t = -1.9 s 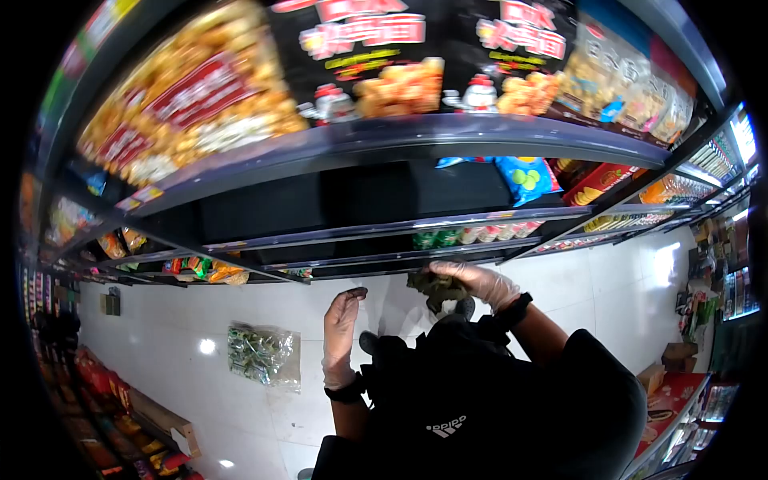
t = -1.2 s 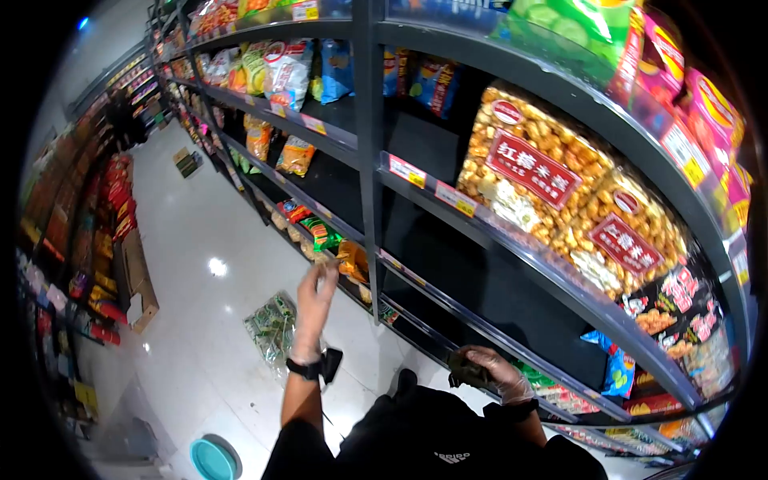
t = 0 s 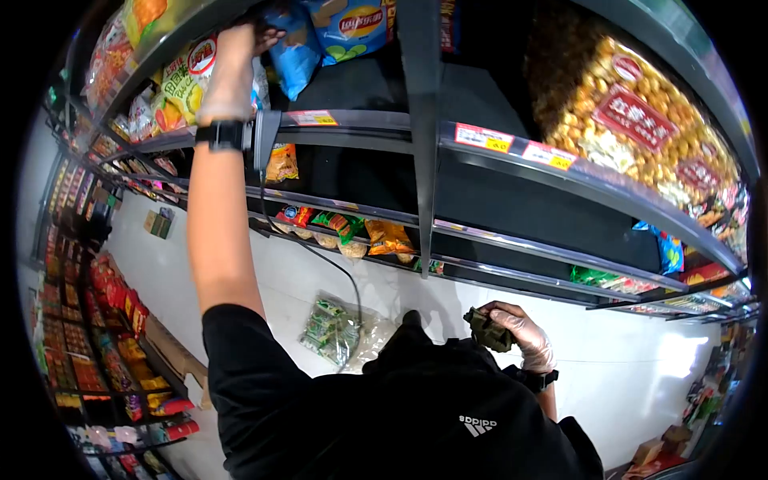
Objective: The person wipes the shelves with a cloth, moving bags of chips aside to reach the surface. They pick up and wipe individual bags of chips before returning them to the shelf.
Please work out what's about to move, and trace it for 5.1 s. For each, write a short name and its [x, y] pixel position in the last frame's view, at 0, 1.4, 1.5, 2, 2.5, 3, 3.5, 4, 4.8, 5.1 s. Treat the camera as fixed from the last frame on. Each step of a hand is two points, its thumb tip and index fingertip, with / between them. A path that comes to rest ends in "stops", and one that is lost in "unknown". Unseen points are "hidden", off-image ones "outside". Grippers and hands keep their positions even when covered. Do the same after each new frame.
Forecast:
olive green cloth: [488, 330] [583, 390] [588, 392] [594, 355] [614, 271] [610, 227] hidden hidden [572, 243] [562, 247]
light blue Lay's chip bag: [292, 50] [586, 252] [603, 248] [573, 237] [594, 232] [569, 230] [574, 228] [576, 230] [586, 243] [583, 240]
left hand: [255, 12]/[267, 19] [563, 219]/[568, 216] [587, 204]/[591, 201] [540, 206]/[544, 206] [549, 213]/[556, 225] [493, 269]/[515, 240] [541, 273]/[547, 267] [550, 238]/[547, 237] [550, 252]/[550, 255] [547, 254]/[549, 251]
right hand: [492, 309]/[480, 311] [594, 374]/[581, 374] [599, 377]/[587, 377] [607, 339]/[592, 340] [614, 239]/[605, 243] [594, 210]/[597, 195] [608, 196]/[607, 182] [597, 204]/[594, 189] [583, 242]/[572, 233] [575, 247]/[562, 242]

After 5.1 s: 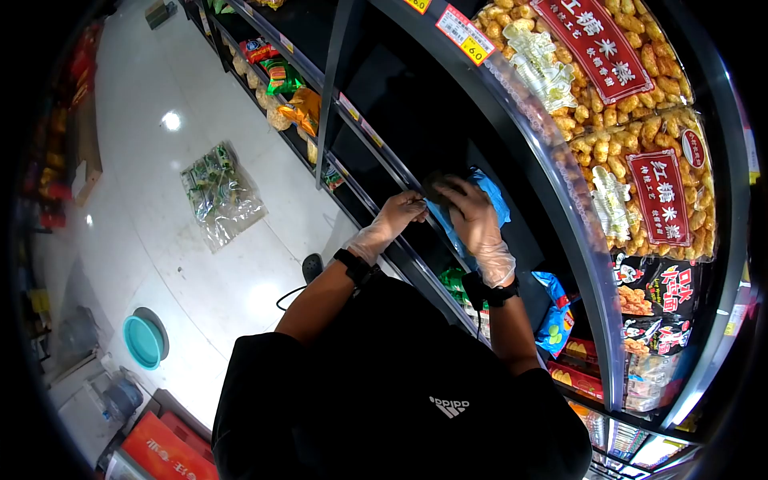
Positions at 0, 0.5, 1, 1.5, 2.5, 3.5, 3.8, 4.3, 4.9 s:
olive green cloth: [439, 190] [458, 207] [448, 231] [447, 224] [471, 168] [419, 267] [394, 280] [421, 292] [447, 271]
left hand: [423, 198]/[428, 199] [423, 200]/[425, 201] [420, 201]/[424, 198] [420, 200]/[421, 200] [407, 210]/[410, 209] [396, 260]/[397, 254] [358, 267]/[359, 272] [417, 287]/[410, 278] [430, 266]/[429, 256]
right hand: [455, 203]/[442, 182] [478, 219]/[466, 204] [435, 212]/[439, 194] [433, 206]/[436, 197] [505, 184]/[514, 159] [429, 268]/[437, 255] [419, 284]/[418, 264] [414, 308]/[401, 283] [447, 301]/[430, 238]

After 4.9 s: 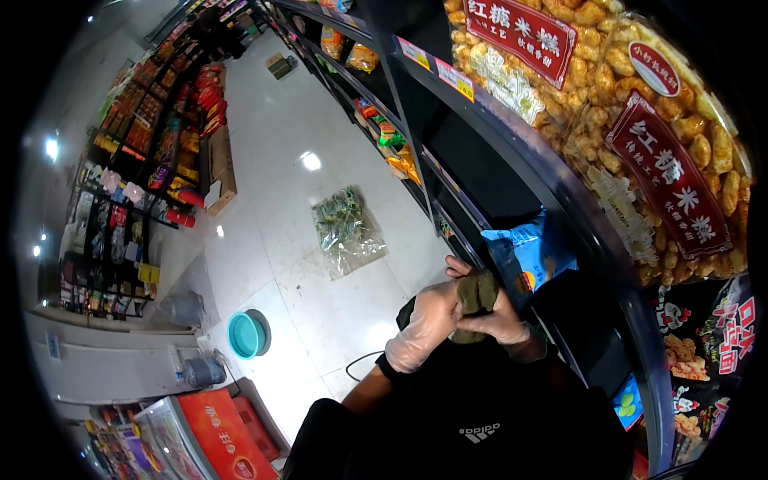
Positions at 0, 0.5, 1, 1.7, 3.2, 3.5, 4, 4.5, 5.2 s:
olive green cloth: [475, 300] [514, 277] [464, 340] [484, 327] [507, 304] [504, 290] [484, 274] [505, 290] [505, 288]
left hand: [468, 296]/[468, 287] [449, 225]/[445, 228] [497, 235]/[492, 243] [486, 247]/[483, 263] [494, 260]/[507, 277] [489, 264]/[499, 275] [476, 270]/[485, 276] [483, 266]/[492, 279] [491, 268]/[499, 279]
right hand: [458, 323]/[453, 264] [516, 266]/[512, 257] [480, 326]/[476, 323] [515, 298]/[510, 303] [496, 306]/[500, 306] [493, 294]/[500, 293] [475, 281]/[480, 281] [492, 294]/[496, 295] [498, 294]/[503, 296]

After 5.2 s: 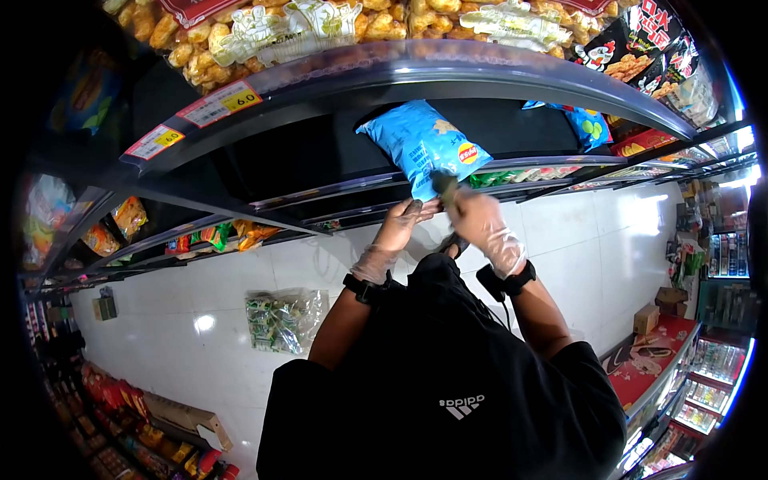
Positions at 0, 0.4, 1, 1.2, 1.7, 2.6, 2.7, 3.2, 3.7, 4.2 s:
olive green cloth: [446, 192] [426, 207] [445, 192] [443, 193] [433, 191] [506, 187] [502, 190] [446, 198] [443, 189] [430, 196]
light blue Lay's chip bag: [422, 145] [420, 145] [415, 145] [413, 145] [412, 146] [411, 149] [412, 149] [413, 148] [407, 150] [403, 151]
left hand: [420, 197]/[432, 195] [415, 198]/[427, 195] [412, 198]/[426, 193] [406, 195]/[420, 192] [407, 200]/[421, 197] [403, 207]/[416, 203] [403, 207]/[414, 207] [413, 183]/[434, 181] [404, 186]/[426, 183] [400, 193]/[417, 188]
right hand: [450, 203]/[453, 198] [433, 222]/[440, 221] [445, 203]/[452, 202] [446, 205]/[452, 204] [438, 206]/[442, 202] [499, 192]/[503, 194] [492, 200]/[496, 200] [444, 216]/[443, 207] [441, 214]/[443, 206] [432, 214]/[439, 211]

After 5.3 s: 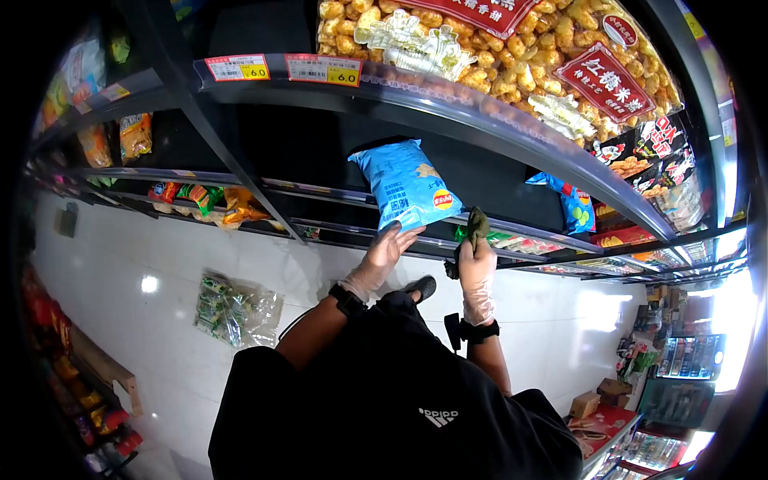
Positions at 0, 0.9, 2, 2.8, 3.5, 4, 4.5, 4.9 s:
olive green cloth: [475, 230] [428, 229] [460, 227] [377, 197] [353, 162] [360, 141] [358, 141] [373, 158]
light blue Lay's chip bag: [404, 185] [400, 183] [394, 187] [375, 171] [377, 188] [375, 187] [375, 188] [386, 189]
left hand: [396, 218]/[416, 216] [402, 210]/[425, 211] [399, 216]/[413, 226] [365, 210]/[373, 218] [373, 211]/[385, 219] [374, 206]/[386, 221] [374, 208]/[386, 221] [382, 204]/[393, 217]
right hand: [466, 238]/[467, 243] [422, 242]/[431, 245] [454, 231]/[460, 234] [385, 217]/[376, 192] [362, 183]/[350, 163] [362, 145]/[356, 133] [363, 145]/[357, 134] [381, 145]/[375, 133]

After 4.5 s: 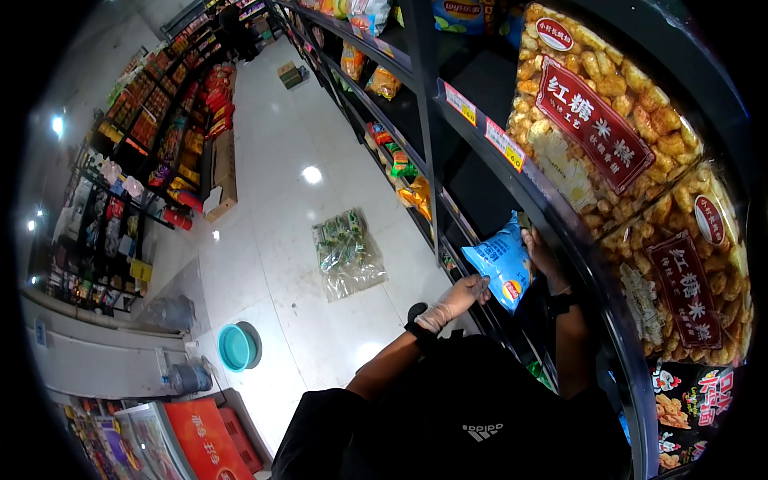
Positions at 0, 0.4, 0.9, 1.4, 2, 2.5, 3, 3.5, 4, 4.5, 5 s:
olive green cloth: [526, 224] [521, 244] [514, 274] [520, 288] [528, 307] [541, 273] [549, 294] [539, 284] [540, 279] [506, 292] hidden
light blue Lay's chip bag: [502, 263] [507, 270] [519, 284] [526, 287] [527, 284] [523, 293] [521, 296] [521, 296] [521, 296] [533, 276] [530, 292]
left hand: [488, 274]/[487, 291] [495, 277]/[493, 293] [499, 298]/[498, 311] [498, 298]/[499, 309] [491, 282]/[494, 288] [494, 288]/[494, 300] [472, 302]/[471, 289] [571, 440]/[578, 434] [550, 403]/[559, 383] [494, 287]/[497, 298] [504, 282]/[498, 297]
right hand: [525, 230]/[529, 219] [537, 241]/[541, 229] [518, 289]/[520, 272] [575, 272]/[581, 256] [534, 314]/[533, 300] [535, 275]/[542, 262] [557, 291]/[561, 276] [538, 292]/[542, 271] [538, 294]/[541, 269] [510, 305]/[514, 285] [574, 288]/[580, 277]

